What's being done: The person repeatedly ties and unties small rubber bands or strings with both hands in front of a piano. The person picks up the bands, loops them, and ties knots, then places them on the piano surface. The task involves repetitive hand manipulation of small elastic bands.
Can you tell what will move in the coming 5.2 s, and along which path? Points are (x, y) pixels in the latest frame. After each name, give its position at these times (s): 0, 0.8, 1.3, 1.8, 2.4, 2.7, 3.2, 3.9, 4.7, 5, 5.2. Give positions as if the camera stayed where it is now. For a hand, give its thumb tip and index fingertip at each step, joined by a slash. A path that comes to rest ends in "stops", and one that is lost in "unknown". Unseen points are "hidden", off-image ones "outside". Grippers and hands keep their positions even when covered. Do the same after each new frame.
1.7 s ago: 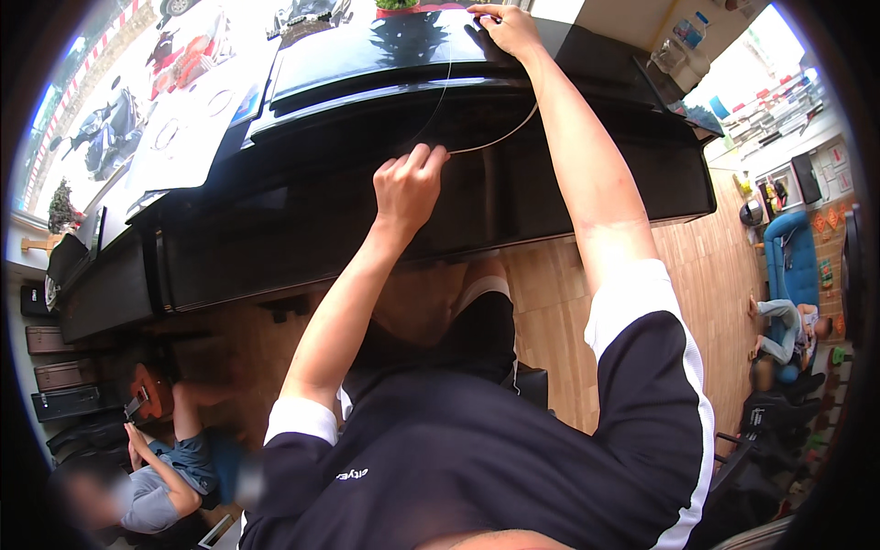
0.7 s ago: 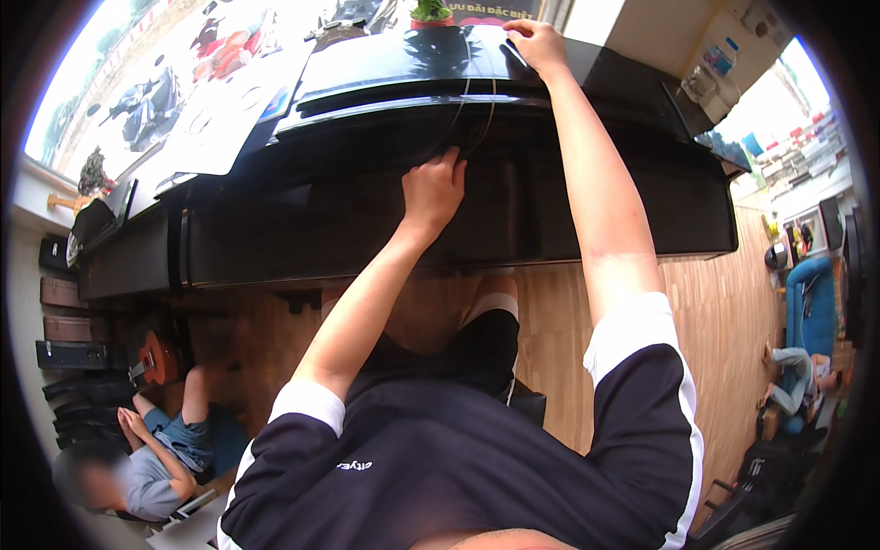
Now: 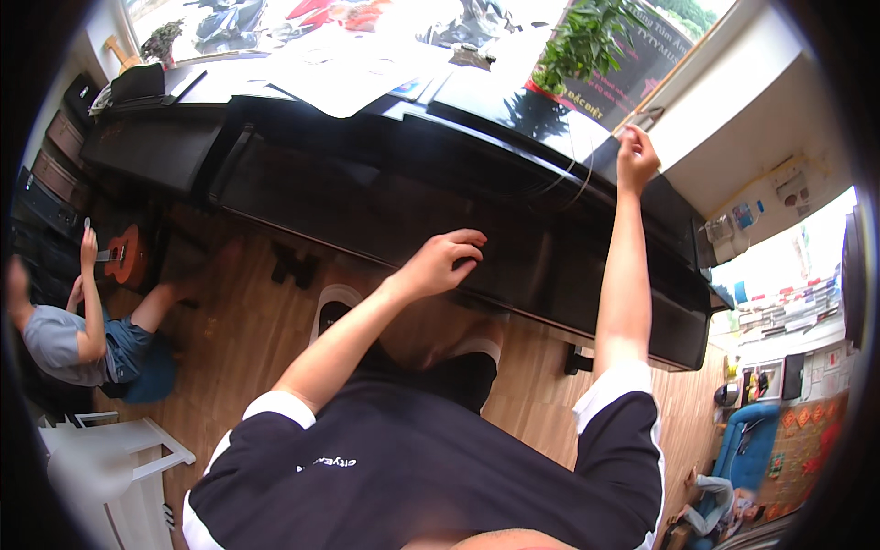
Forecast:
coiled bronze guitar string: hidden hidden hidden hidden (461, 209) (464, 222) (464, 233) stops
left hand: (475, 264)/(480, 258) (466, 265)/(472, 257) (443, 196)/(450, 189) (367, 70)/(367, 69) (460, 220)/(456, 218) (470, 241)/(467, 238) (463, 226)/(463, 221) (454, 218)/(458, 218) (454, 219)/(458, 216) (457, 222)/(460, 219) (455, 218)/(457, 212)
right hand: (626, 134)/(621, 129) (471, 254)/(470, 241) (464, 234)/(463, 237) (462, 229)/(462, 234) (482, 229)/(470, 227) (487, 225)/(483, 221) (487, 228)/(484, 226) (481, 227)/(478, 230) (474, 228)/(470, 227) (473, 228)/(472, 227) (477, 225)/(476, 221)

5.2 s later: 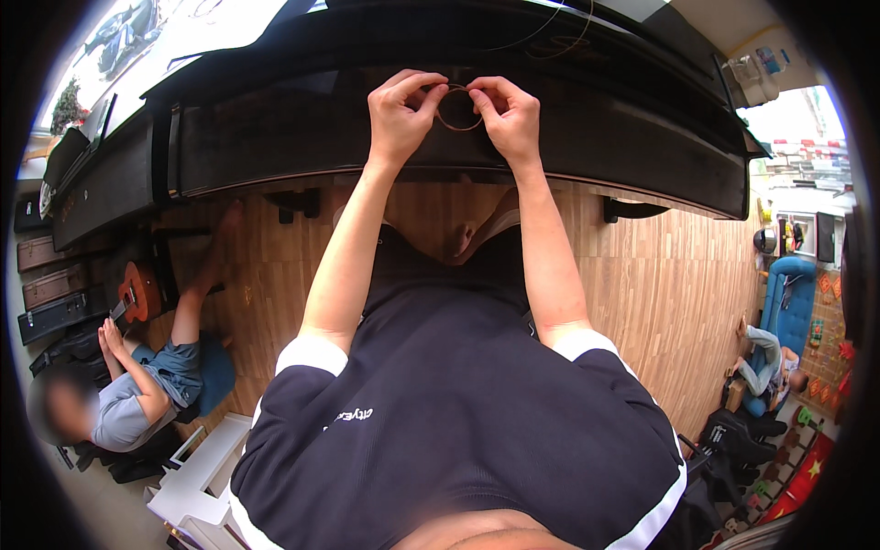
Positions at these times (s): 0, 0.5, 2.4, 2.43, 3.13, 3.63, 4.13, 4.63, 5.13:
coiled bronze guitar string: (459, 109) (453, 91) (458, 92) (458, 92) (454, 95) (449, 97) (453, 103) (455, 101) (457, 92)

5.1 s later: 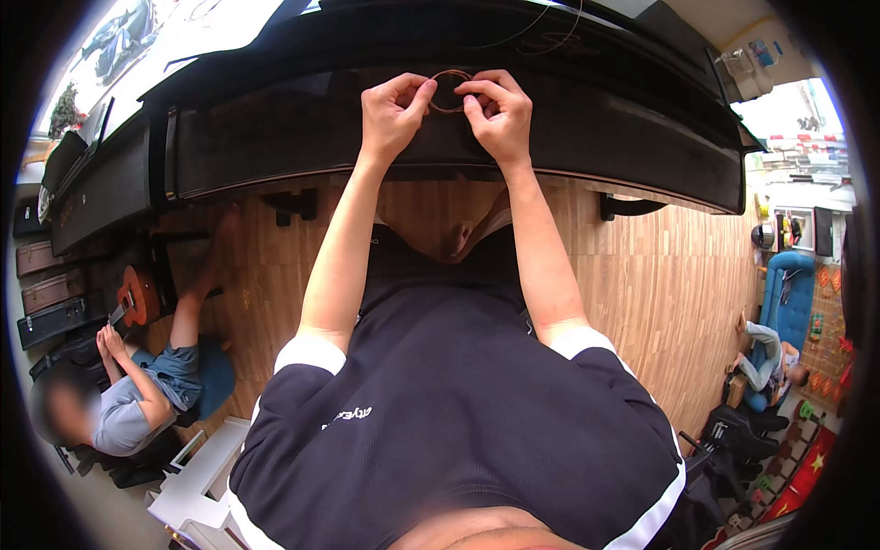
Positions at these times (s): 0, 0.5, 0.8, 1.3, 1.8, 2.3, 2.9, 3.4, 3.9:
coiled bronze guitar string: (451, 91) (434, 85) (438, 100) (465, 87) (450, 81) (462, 88) (476, 74) (464, 72) (467, 80)
left hand: (435, 81)/(434, 88) (415, 72)/(418, 86) (423, 77)/(423, 96) (448, 94)/(443, 93) (433, 83)/(434, 87) (438, 88)/(438, 77) (419, 83)/(428, 74) (428, 89)/(438, 81) (441, 98)/(442, 89)
right hand: (472, 97)/(463, 92) (557, 99)/(525, 104) (496, 86)/(484, 89) (483, 84)/(478, 81) (472, 100)/(470, 84) (483, 85)/(475, 82) (496, 78)/(489, 74) (483, 80)/(474, 83) (486, 79)/(477, 87)

